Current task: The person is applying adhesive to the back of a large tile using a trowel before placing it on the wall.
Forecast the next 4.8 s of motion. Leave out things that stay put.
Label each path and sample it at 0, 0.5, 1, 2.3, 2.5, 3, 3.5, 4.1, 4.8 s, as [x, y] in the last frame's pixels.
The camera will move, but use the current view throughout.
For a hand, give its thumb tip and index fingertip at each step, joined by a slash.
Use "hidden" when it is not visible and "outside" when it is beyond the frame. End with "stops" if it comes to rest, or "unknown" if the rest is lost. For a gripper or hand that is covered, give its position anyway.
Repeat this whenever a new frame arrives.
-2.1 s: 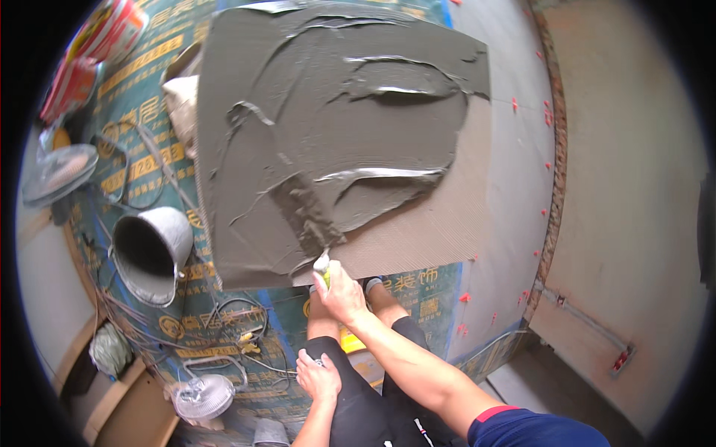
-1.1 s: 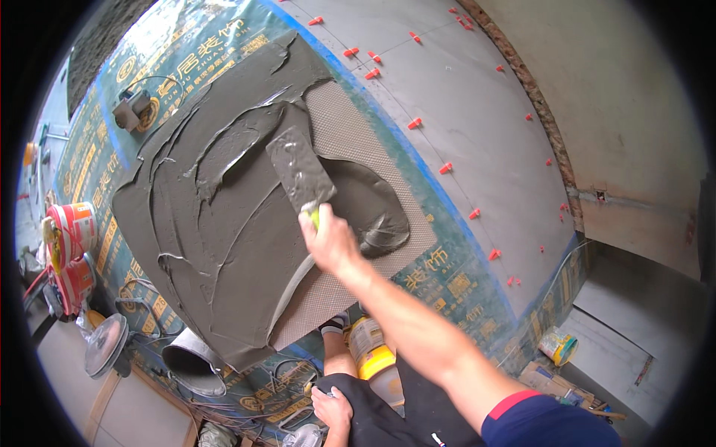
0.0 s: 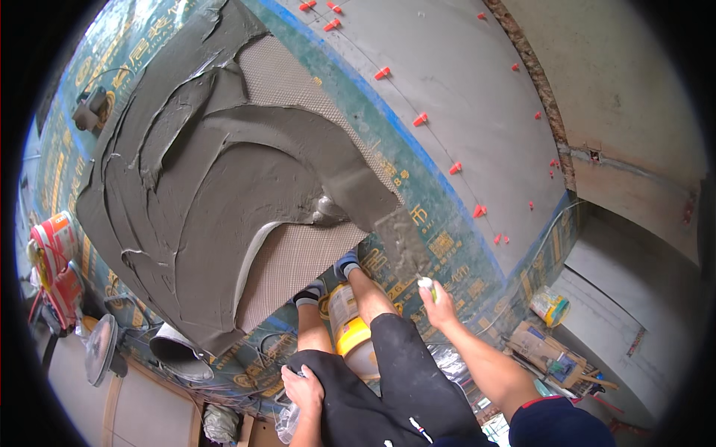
steel trowel with yellow-green handle: [405, 253] [360, 214] [406, 259] [341, 260] [322, 250] [314, 262] [317, 288] [382, 234] [376, 230]
left hand: [304, 367]/[283, 367] [302, 369]/[280, 369] [298, 368]/[277, 366] [279, 367]/[258, 359] [277, 376]/[259, 366] [277, 372]/[259, 361] [272, 324]/[277, 308] [281, 370]/[279, 361] [275, 362]/[273, 356]
right hand: [421, 289]/[428, 284] [380, 257]/[389, 248] [422, 301]/[429, 293] [361, 261]/[364, 247] [336, 247]/[339, 236] [331, 258]/[334, 245] [331, 277]/[333, 271] [342, 240]/[335, 234] [331, 247]/[335, 236]

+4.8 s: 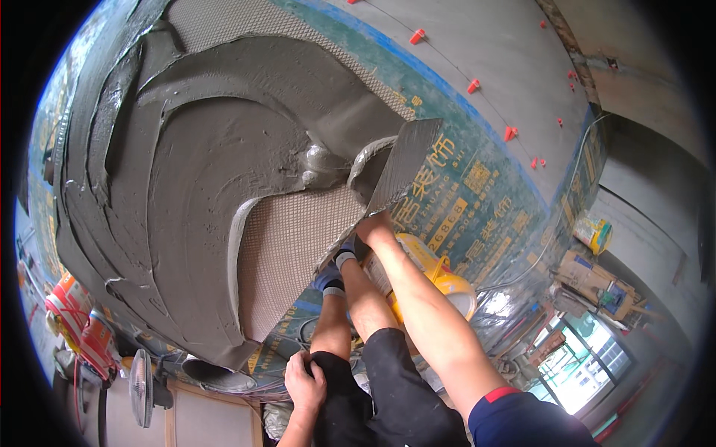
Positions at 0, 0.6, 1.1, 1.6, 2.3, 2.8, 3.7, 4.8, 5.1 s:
steel trowel with yellow-green handle: [401, 172] [400, 184] [419, 217] [420, 192] [450, 152] [345, 166] [157, 174] [338, 159] [233, 73]
right hand: [349, 207]/[351, 192] [357, 213]/[363, 204] [387, 285]/[396, 277] [417, 246]/[418, 245] [456, 198]/[453, 206] [392, 210]/[393, 217] [194, 196]/[211, 171] [315, 220]/[314, 230] [186, 128]/[190, 150]

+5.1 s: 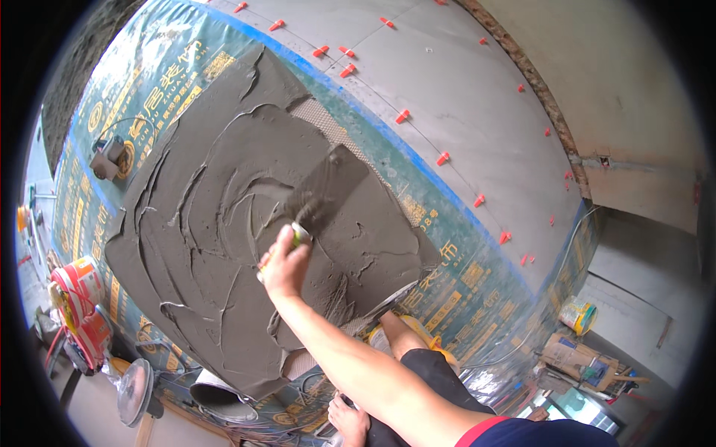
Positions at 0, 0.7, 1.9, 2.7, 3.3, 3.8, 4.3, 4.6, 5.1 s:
steel trowel with yellow-green handle: [322, 196] [295, 142] [288, 96] [327, 84] [234, 133] [188, 284] [164, 282] [256, 353] [297, 195]
left hand: [357, 402]/[341, 399] [367, 396]/[349, 394] [373, 395]/[356, 396] [377, 397]/[360, 398] [382, 395]/[367, 398] [387, 389]/[372, 391] [376, 394]/[359, 393] [369, 396]/[353, 395] [362, 402]/[347, 399]
right hand: [286, 226]/[281, 238] [310, 172]/[330, 168] [309, 119]/[331, 112] [353, 98]/[368, 99] [254, 130]/[274, 145] [209, 284]/[219, 262] [175, 278]/[195, 268] [278, 360]/[286, 339] [323, 208]/[339, 215]

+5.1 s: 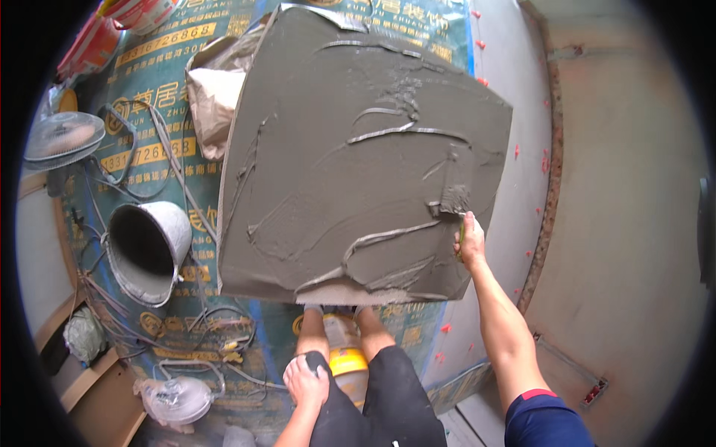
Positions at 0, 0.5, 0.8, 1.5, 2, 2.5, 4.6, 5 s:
steel trowel with yellow-green handle: [455, 188] [358, 263] [468, 199] [391, 302] [410, 310] [353, 327] [251, 299] [362, 277]
right hand: [469, 211]/[460, 222] [372, 306]/[386, 302] [477, 225]/[482, 229] [414, 327]/[424, 320] [429, 336]/[432, 330] [378, 357]/[384, 347] [274, 355]/[282, 340] [353, 321]/[366, 317]

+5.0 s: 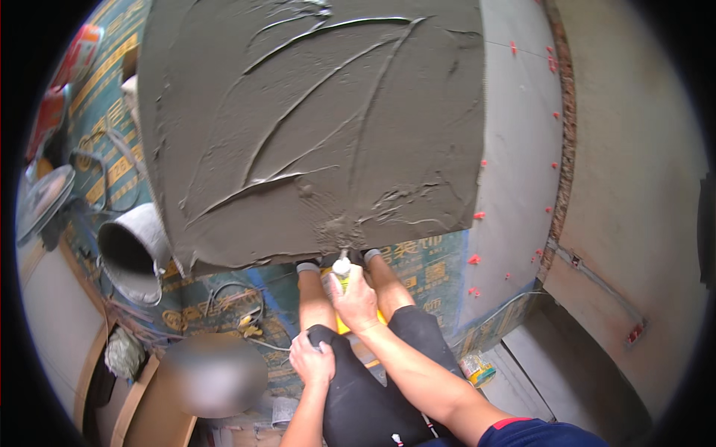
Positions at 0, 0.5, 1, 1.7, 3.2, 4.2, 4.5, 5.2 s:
steel trowel with yellow-green handle: [333, 221] [451, 210] [240, 216] [368, 54] [233, 248] [295, 13] outside outside
left hand: [322, 344]/[305, 333] [321, 341]/[304, 327] [324, 336]/[306, 325] [315, 333]/[297, 321] [313, 333]/[295, 320] [322, 321]/[302, 310] [329, 322]/[309, 311] [325, 318]/[307, 307]
right hand: [331, 277]/[347, 268] [447, 246]/[440, 249] [252, 265]/[270, 263] [390, 74]/[392, 100] [268, 266]/[288, 244] [309, 27]/[309, 53] [182, 14]/[205, 17] outside/[486, 2]

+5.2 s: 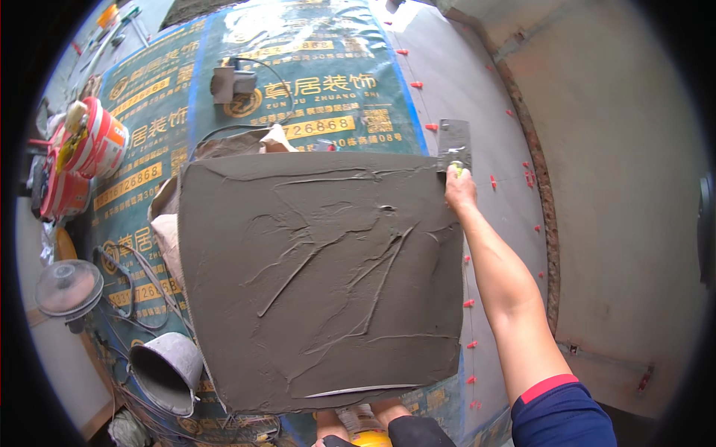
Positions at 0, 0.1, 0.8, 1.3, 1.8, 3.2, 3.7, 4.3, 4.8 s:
steel trowel with yellow-green handle: [454, 151] [473, 162] [470, 230] [418, 206] [216, 240] [423, 337] [457, 340] [394, 378] [335, 426]
left hand: [338, 446]/[322, 438] outside/[319, 441] [329, 444]/[313, 437] [327, 445]/[312, 439] outside/[313, 440] outside/[287, 437] outside/[299, 441] outside/[312, 446] outside
right hand: [451, 166]/[458, 174] [467, 178]/[470, 186] [477, 244]/[467, 255] [433, 226]/[421, 240] [241, 258]/[257, 269] [417, 364]/[409, 368] [454, 359]/[441, 364] [409, 413]/[414, 405] [373, 442]/[372, 432]

